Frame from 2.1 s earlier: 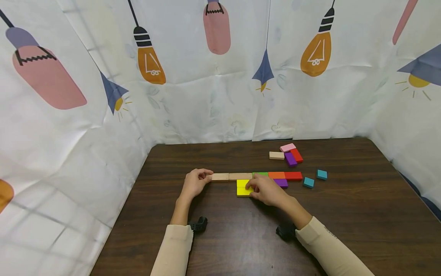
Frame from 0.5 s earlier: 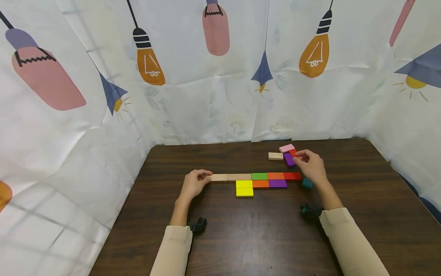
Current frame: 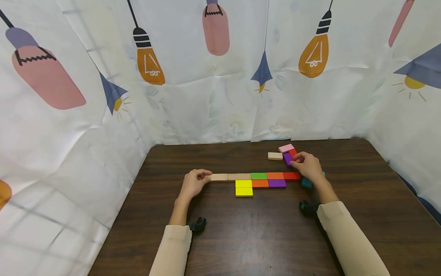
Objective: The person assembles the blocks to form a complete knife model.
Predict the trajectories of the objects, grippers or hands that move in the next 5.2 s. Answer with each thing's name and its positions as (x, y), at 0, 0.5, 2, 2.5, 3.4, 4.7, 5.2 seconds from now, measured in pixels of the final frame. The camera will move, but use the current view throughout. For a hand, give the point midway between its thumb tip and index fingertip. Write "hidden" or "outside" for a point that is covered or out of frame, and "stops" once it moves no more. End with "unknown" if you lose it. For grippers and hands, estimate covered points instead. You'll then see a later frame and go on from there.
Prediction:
purple rectangular block: (289, 159) (288, 159) (285, 171) (278, 181) (267, 194) (264, 194) (262, 192)
right hand: (288, 162) (286, 163) (284, 175) (277, 185) (266, 196) (263, 198) (261, 196)

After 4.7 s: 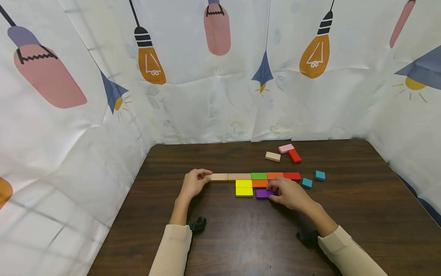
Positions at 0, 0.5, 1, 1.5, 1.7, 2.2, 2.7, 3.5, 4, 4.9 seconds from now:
right hand: (263, 198) (261, 196) (259, 195) (259, 195) (259, 195) (259, 194) (273, 179) (296, 163) (291, 159) (295, 160)

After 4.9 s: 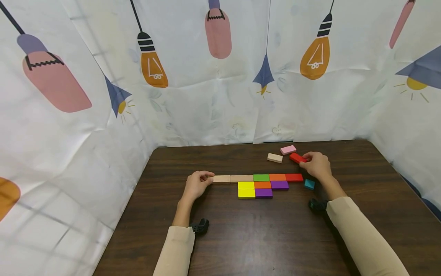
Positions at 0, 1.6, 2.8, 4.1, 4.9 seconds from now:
red rectangular block: (298, 159) (290, 185) (284, 194) stops
right hand: (297, 162) (290, 189) (284, 197) stops

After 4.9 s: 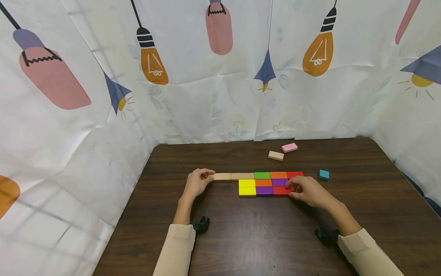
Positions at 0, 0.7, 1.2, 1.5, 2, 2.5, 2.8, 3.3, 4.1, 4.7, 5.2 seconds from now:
pink rectangular block: (289, 147) (289, 147) (289, 147) (289, 147) (289, 147) (289, 147) (289, 147) (290, 148) (287, 149) (290, 149) (287, 158)
right hand: (283, 194) (283, 193) (284, 188) (285, 176) (290, 151) (292, 147) (292, 146) (290, 147) (287, 151) (289, 151) (287, 161)

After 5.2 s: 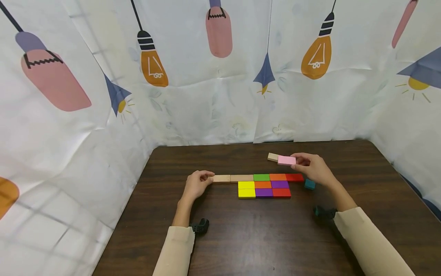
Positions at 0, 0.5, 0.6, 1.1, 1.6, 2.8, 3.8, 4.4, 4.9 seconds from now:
pink rectangular block: (287, 160) (276, 180) (274, 182) (265, 195) (261, 203) (258, 206) (250, 203) stops
right hand: (287, 163) (276, 183) (274, 187) (264, 199) (260, 206) (257, 209) (249, 206) stops

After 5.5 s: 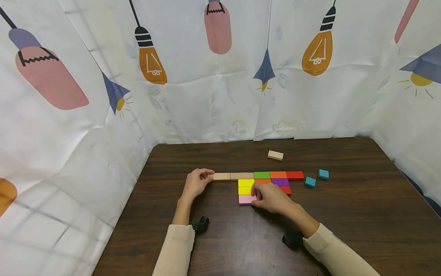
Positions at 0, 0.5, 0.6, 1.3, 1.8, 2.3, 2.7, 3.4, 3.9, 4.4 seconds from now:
plain wooden block: (276, 155) (276, 155) (276, 155) (276, 155) (276, 155) (275, 155) (276, 155) (276, 157) (278, 158) (282, 162)
right hand: (246, 203) (246, 203) (246, 203) (246, 202) (260, 166) (273, 153) (275, 156) (275, 159) (277, 160) (281, 164)

